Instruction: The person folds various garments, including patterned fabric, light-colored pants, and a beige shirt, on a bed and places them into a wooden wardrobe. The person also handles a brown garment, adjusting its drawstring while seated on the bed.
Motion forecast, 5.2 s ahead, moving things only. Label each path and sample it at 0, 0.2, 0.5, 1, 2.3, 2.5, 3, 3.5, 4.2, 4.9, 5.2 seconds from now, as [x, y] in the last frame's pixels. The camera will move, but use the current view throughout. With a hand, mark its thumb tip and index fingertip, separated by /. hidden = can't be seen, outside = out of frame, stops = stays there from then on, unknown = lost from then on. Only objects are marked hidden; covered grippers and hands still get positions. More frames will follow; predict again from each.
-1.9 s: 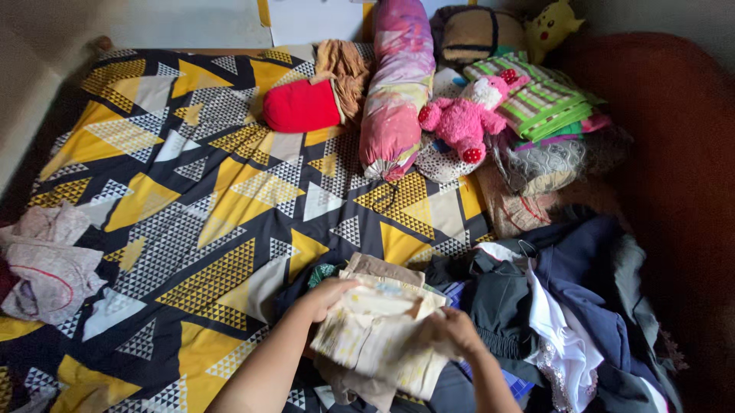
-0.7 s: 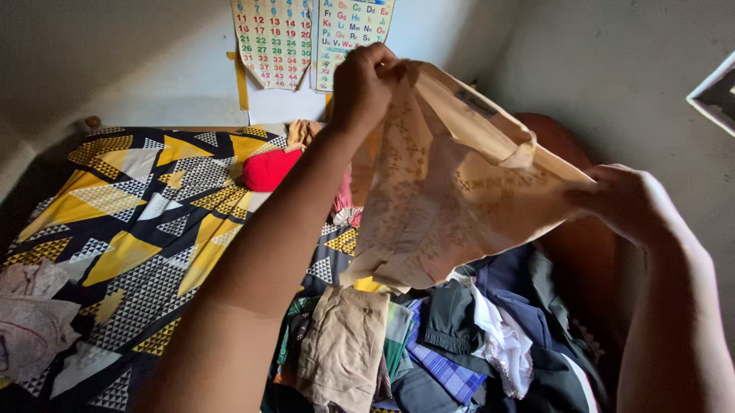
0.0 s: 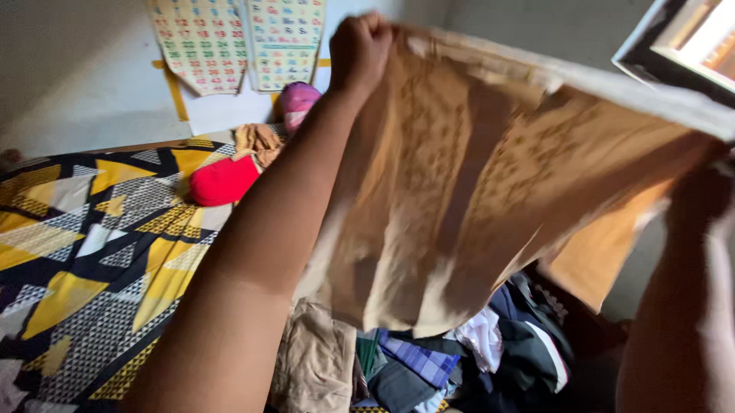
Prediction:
cream shirt with yellow embroidery: [482, 184] [506, 176] [435, 282] [369, 316] [395, 311] [389, 321] [396, 327] [396, 329] [390, 349] [377, 313] [375, 315]
left hand: [385, 27]/[380, 35] [392, 23]/[390, 32] [340, 155]/[342, 163] [273, 262]/[281, 259] [344, 368]/[334, 368] [348, 353]/[329, 354] [341, 364]/[333, 364] [307, 378]/[315, 373] outside [240, 350]/[243, 346] [289, 350]/[274, 351]
right hand: [644, 205]/[644, 193] [664, 279]/[666, 268] [496, 370]/[491, 359] [329, 397]/[327, 394] [345, 334]/[342, 326] [416, 338]/[419, 331] [491, 342]/[494, 350] [470, 351]/[471, 365] [518, 360]/[512, 355] [466, 283]/[462, 282] [427, 301]/[443, 285]

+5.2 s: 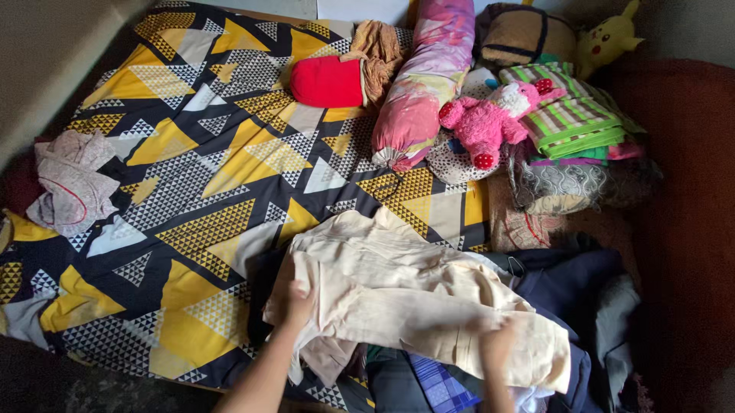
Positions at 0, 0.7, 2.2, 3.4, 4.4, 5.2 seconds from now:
cream shirt with yellow embroidery: [413, 298] [421, 293] [412, 290] [414, 293] [405, 293] [411, 281]
left hand: [316, 285]/[305, 277] [313, 337]/[306, 335] [287, 306]/[274, 300] [270, 301]/[273, 299] [399, 347]/[372, 295] [360, 317]/[337, 280]
right hand: [480, 317]/[510, 309] [318, 360]/[318, 353] [540, 354]/[538, 357] [387, 337]/[384, 330] [449, 324]/[478, 313] [364, 230]/[364, 225]

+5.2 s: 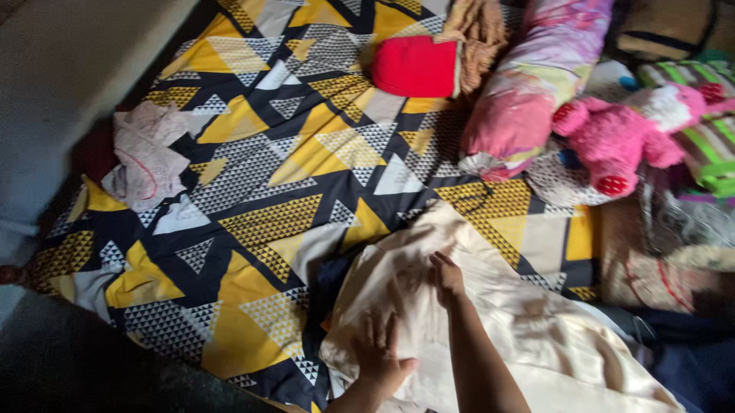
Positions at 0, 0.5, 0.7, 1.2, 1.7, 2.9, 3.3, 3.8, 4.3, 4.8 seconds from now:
cream shirt with yellow embroidery: [482, 333] [468, 313] [467, 314] [459, 308] [469, 325] [496, 355] [490, 350] [484, 348] [479, 338] [488, 338]
left hand: [415, 365]/[394, 315] [416, 366]/[392, 316] [414, 369]/[391, 318] [415, 370]/[392, 318] [412, 365]/[388, 313] [349, 319]/[338, 304] [358, 317]/[336, 306] [407, 287]/[387, 271] [379, 260]/[358, 248] [372, 246]/[365, 249]
right hand: [431, 257]/[431, 249] [428, 240]/[426, 240] [422, 239]/[416, 242] [419, 237]/[418, 239] [461, 262]/[460, 261] [553, 394]/[548, 391] outside [610, 333]/[615, 323] [602, 333]/[593, 327] [617, 320]/[613, 308]

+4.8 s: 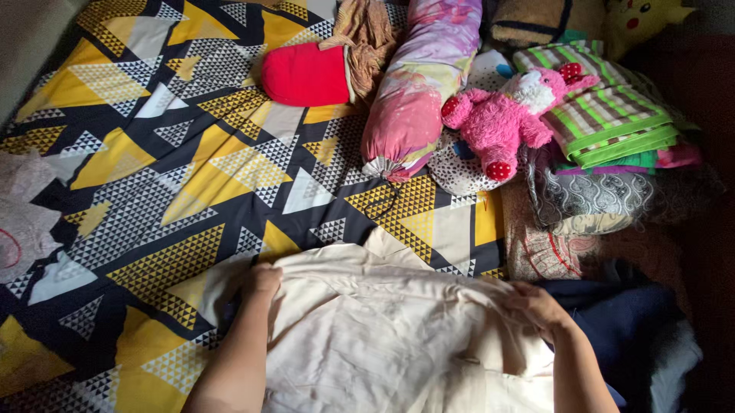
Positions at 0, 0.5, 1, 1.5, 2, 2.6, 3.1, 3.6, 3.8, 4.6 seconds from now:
cream shirt with yellow embroidery: [402, 338] [399, 351] [403, 374] [403, 375] [403, 365] [378, 344] [406, 340] [418, 350] [415, 350] [410, 365]
left hand: [282, 268]/[276, 272] [268, 262]/[266, 263] [257, 317]/[255, 319] [256, 295]/[256, 290] [259, 318]/[241, 305] [312, 348]/[305, 312] [281, 299]/[284, 295] [283, 313]/[285, 314] [272, 309]/[278, 307] [272, 330]/[270, 326]
right hand: [505, 298]/[504, 286] [539, 304]/[545, 298] outside/[538, 403] [525, 396]/[529, 386] [483, 387]/[487, 370] [378, 296]/[378, 289] [357, 380]/[345, 370] [356, 309]/[371, 292] [330, 396]/[322, 378] [323, 342]/[338, 318]

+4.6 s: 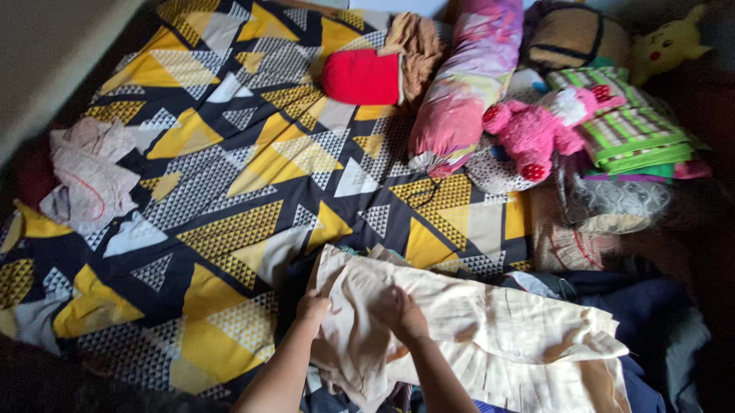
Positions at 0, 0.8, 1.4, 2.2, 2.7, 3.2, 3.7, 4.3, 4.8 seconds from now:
cream shirt with yellow embroidery: [459, 338] [469, 338] [464, 338] [460, 338] [448, 336] [450, 338] [452, 342] [453, 342] [426, 333]
left hand: [329, 301]/[326, 298] [401, 318]/[386, 285] [337, 301]/[332, 294] [321, 263]/[312, 256] [439, 348]/[424, 302] [495, 376]/[488, 320] [505, 314]/[495, 296] [531, 344]/[522, 312] [476, 312]/[493, 324]
right hand: [381, 312]/[394, 292] [524, 353]/[527, 343] [398, 377]/[408, 351] [413, 306]/[425, 283] [535, 349]/[568, 351] [579, 374]/[626, 391] [591, 381]/[609, 391] [603, 384]/[593, 376] [480, 346]/[480, 325]

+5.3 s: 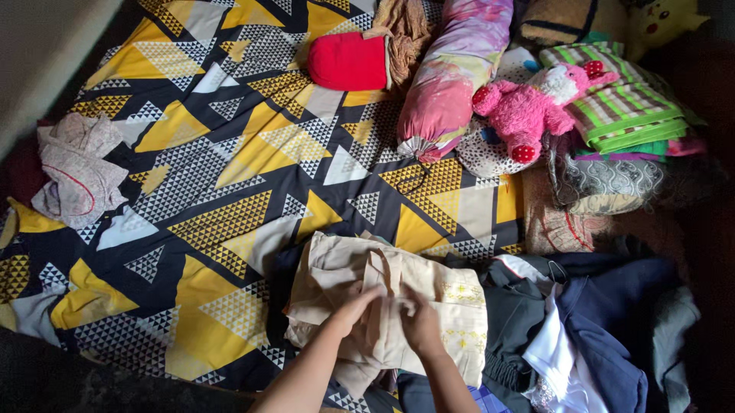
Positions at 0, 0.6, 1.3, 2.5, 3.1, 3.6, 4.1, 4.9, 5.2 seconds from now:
cream shirt with yellow embroidery: [390, 307] [388, 307] [390, 305] [411, 310] [380, 293] [376, 301] [414, 310] [445, 329] [481, 335]
tan-brown garment: [354, 376] hidden hidden hidden hidden hidden [348, 307] [362, 325] [379, 301]
left hand: [378, 287]/[371, 279] [399, 286]/[386, 283] [390, 294]/[384, 278] [441, 324]/[419, 298] [358, 337]/[352, 344] [333, 329]/[332, 322] [318, 295]/[325, 293] [410, 315]/[393, 281] [407, 287]/[404, 292]
right hand: [399, 306]/[408, 283] [407, 319]/[405, 299] [421, 310]/[432, 281] [466, 329]/[460, 298] [331, 283]/[349, 263] [332, 358]/[339, 316] [419, 302]/[416, 290] [474, 311]/[448, 306] [522, 324]/[494, 316]

